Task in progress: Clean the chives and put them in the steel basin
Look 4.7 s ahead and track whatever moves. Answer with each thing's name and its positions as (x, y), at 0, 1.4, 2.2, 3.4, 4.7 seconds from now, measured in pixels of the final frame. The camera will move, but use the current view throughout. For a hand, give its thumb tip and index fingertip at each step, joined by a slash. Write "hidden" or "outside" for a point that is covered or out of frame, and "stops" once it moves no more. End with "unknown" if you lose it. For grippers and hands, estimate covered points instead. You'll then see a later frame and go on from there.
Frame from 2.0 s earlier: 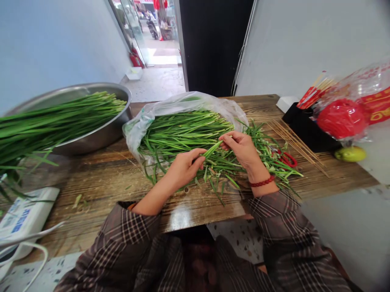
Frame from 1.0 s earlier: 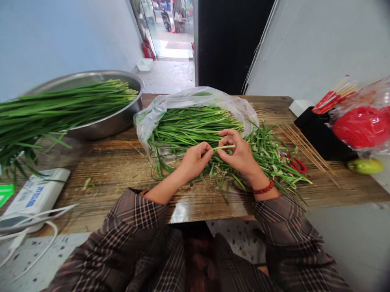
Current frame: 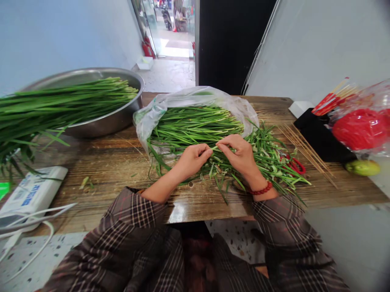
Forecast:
small bunch of chives: (211, 149) (191, 140) (195, 134) (183, 125) (191, 131)
left hand: (212, 150)/(207, 160) (200, 138)/(200, 141) (197, 136)/(201, 135) (187, 128)/(190, 137) (199, 135)/(191, 143)
right hand: (219, 145)/(218, 149) (243, 132)/(241, 137) (223, 142)/(222, 147) (207, 165)/(209, 162) (279, 144)/(280, 133)

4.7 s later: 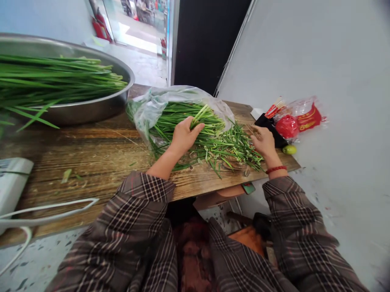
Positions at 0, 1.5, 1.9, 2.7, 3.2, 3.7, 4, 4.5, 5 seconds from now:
small bunch of chives: (195, 121) (202, 127) (208, 129) (137, 96) (199, 124) (205, 131) (208, 134) (207, 135) (210, 137)
left hand: (201, 125)/(195, 131) (208, 128)/(208, 134) (208, 133)/(206, 140) (138, 80)/(147, 91) (202, 129)/(196, 134) (210, 137)/(208, 141) (209, 138)/(204, 142) (206, 139)/(198, 145) (208, 141)/(204, 144)
right hand: (252, 134)/(251, 127) (231, 128)/(229, 124) (226, 124)/(225, 116) (227, 132)/(225, 131) (219, 124)/(217, 122) (215, 135)/(219, 127) (220, 137)/(221, 127) (225, 137)/(222, 132) (220, 134)/(218, 136)

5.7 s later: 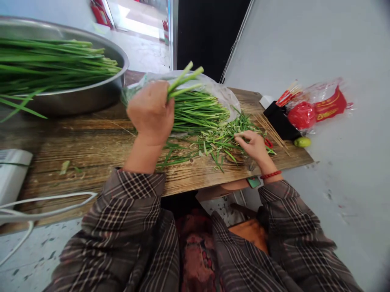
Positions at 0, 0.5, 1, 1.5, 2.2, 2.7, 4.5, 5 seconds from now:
small bunch of chives: (174, 88) (180, 105) (188, 112) (194, 117) (177, 97) (160, 54) (172, 108) (144, 101)
single chive stalk: hidden hidden hidden hidden hidden hidden (288, 81) (188, 125)
left hand: (171, 94)/(172, 96) (188, 109)/(190, 114) (200, 116)/(197, 121) (206, 124)/(202, 131) (187, 106)/(186, 112) (168, 69)/(161, 51) (183, 110)/(184, 115) (160, 88)/(167, 100)
right hand: (236, 140)/(234, 138) (232, 131)/(230, 134) (202, 136)/(207, 143) (230, 121)/(225, 120) (237, 125)/(236, 116) (203, 153)/(197, 146) (334, 84)/(332, 80) (218, 112)/(218, 122)

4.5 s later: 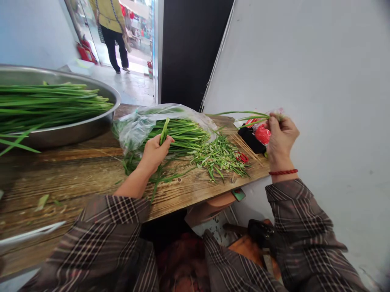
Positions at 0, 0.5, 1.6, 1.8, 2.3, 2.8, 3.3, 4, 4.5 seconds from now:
small bunch of chives: (163, 136) (142, 133) (169, 142) (172, 143) (172, 144) (172, 144) (179, 149) (167, 141) (157, 135)
single chive stalk: (247, 114) (177, 149) (180, 158) (183, 142) (181, 141) hidden hidden hidden hidden
left hand: (173, 137)/(173, 140) (155, 123)/(159, 131) (179, 146)/(176, 150) (181, 146)/(177, 152) (184, 146)/(180, 152) (175, 147)/(172, 154) (178, 153)/(176, 158) unknown
right hand: (272, 117)/(271, 114) (200, 138)/(201, 145) (183, 144)/(184, 147) (191, 138)/(192, 142) (185, 144)/(184, 147) (186, 151)/(193, 153) (187, 142)/(187, 146) (199, 136)/(196, 137) (201, 133)/(200, 139)

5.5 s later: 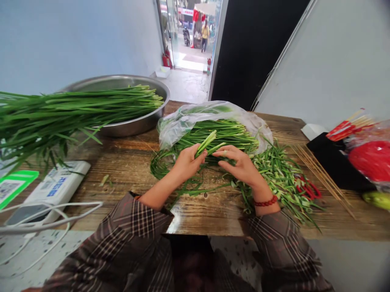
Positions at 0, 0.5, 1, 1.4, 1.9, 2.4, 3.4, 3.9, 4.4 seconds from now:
small bunch of chives: (203, 147) (207, 147) (203, 150) (208, 153) (208, 153) (208, 152) (206, 150) (186, 136) (186, 138)
left hand: (207, 152)/(204, 159) (209, 154)/(207, 158) (209, 156)/(206, 162) (212, 160)/(209, 165) (212, 159)/(211, 163) (211, 158)/(206, 165) (207, 154)/(202, 161) (195, 138)/(196, 145) (197, 140)/(197, 143)
right hand: (219, 162)/(215, 160) (250, 141)/(239, 156) (218, 159)/(216, 161) (218, 156)/(216, 157) (221, 159)/(218, 159) (243, 146)/(241, 148) (255, 138)/(249, 149) (229, 152)/(230, 153) (247, 140)/(245, 144)

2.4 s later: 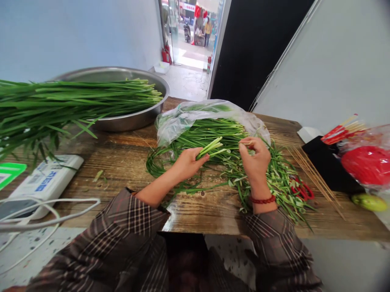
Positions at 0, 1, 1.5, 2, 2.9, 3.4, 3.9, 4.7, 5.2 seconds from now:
small bunch of chives: (206, 150) (205, 148) (185, 134) (185, 135) (194, 137) (206, 151) (209, 153) (199, 145) (203, 147)
single chive stalk: hidden hidden hidden (217, 150) (210, 154) (214, 153) hidden hidden hidden
left hand: (209, 156)/(204, 164) (205, 153)/(200, 159) (194, 136)/(194, 143) (196, 138)/(195, 141) (201, 144)/(201, 148) (209, 156)/(202, 163) (210, 160)/(205, 163) (208, 149)/(208, 147) (206, 152)/(201, 158)
right hand: (241, 145)/(240, 148) (254, 138)/(247, 149) (227, 151)/(228, 152) (246, 140)/(243, 144) (226, 160)/(221, 163) (223, 151)/(221, 152) (224, 150)/(222, 153) (221, 158)/(219, 157) (239, 143)/(231, 145)

